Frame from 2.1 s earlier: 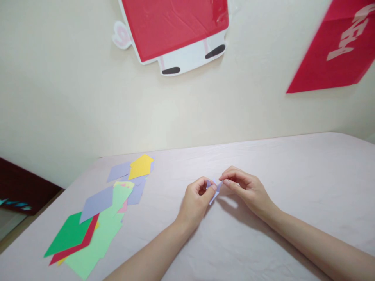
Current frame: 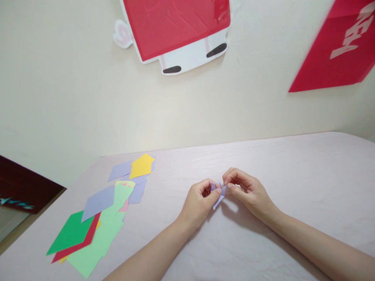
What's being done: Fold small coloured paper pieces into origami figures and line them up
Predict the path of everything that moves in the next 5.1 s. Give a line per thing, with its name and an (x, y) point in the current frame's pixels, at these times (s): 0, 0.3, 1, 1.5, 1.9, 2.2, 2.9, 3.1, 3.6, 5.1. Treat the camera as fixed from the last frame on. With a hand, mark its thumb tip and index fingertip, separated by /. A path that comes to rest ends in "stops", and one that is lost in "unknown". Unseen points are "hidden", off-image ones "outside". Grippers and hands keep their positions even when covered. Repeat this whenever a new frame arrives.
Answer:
purple origami crane: (220, 193) (219, 192) (218, 191) (216, 185) (221, 180) (226, 177) stops
left hand: (223, 190)/(221, 195) (223, 188)/(220, 194) (221, 186)/(220, 192) (217, 184)/(213, 177) (214, 181)/(215, 184) (220, 194)/(221, 193) (218, 191)/(224, 192) (218, 191)/(224, 192) (220, 189)/(224, 193) (225, 194)/(221, 200)
right hand: (227, 184)/(228, 188) (225, 183)/(223, 183) (222, 180)/(225, 187) (222, 181)/(223, 185) (224, 179)/(227, 183) (228, 175)/(232, 180) stops

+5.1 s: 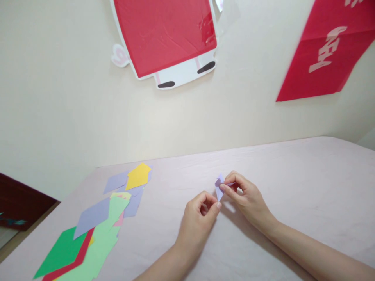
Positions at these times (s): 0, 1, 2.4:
purple origami crane: (220, 187) (212, 196) (212, 197)
left hand: (221, 204)/(217, 210) (211, 197)/(212, 194) (209, 197)/(210, 199)
right hand: (222, 185)/(225, 191) (216, 196)/(216, 197) (215, 194)/(215, 199)

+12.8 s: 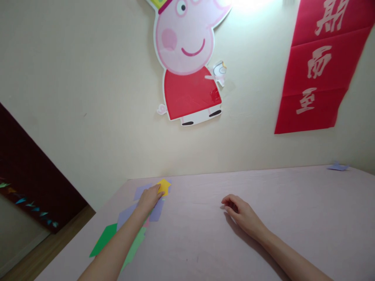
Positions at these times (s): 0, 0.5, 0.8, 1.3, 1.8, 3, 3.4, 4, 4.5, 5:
yellow paper square: (163, 187) (164, 188) (164, 188) (165, 189) (163, 188) (229, 218) (226, 215) stops
right hand: (228, 208)/(224, 206) (227, 208)/(223, 205) (228, 209)/(222, 205) (228, 209)/(222, 205) (227, 209)/(222, 205) (242, 220)/(244, 225) (231, 209)/(228, 208) (230, 208)/(228, 211) stops

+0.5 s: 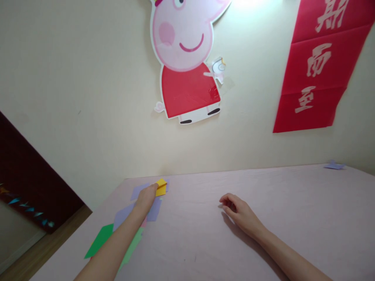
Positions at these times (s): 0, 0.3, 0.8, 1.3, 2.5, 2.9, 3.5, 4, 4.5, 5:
yellow paper square: (160, 188) (161, 188) (163, 188) (161, 188) (227, 217) (224, 214) (223, 214) (223, 214) (223, 215) (222, 212)
right hand: (225, 207)/(221, 204) (226, 208)/(221, 204) (226, 209)/(220, 205) (225, 208)/(220, 204) (240, 219)/(242, 224) (229, 208)/(226, 208) (228, 207)/(226, 211) stops

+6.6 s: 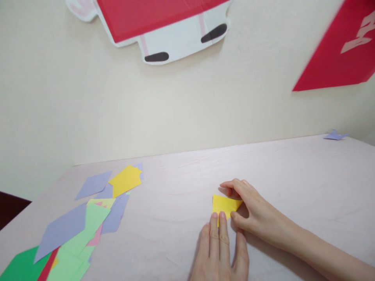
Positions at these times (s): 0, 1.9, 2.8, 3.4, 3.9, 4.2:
yellow paper square: (224, 208) (223, 211) (227, 229) (226, 225) (218, 223) (219, 229)
right hand: (239, 213)/(223, 193) (240, 217)/(220, 196) (235, 216)/(216, 208) (239, 216)/(231, 220) (234, 219)/(222, 226) (232, 226)/(224, 232)

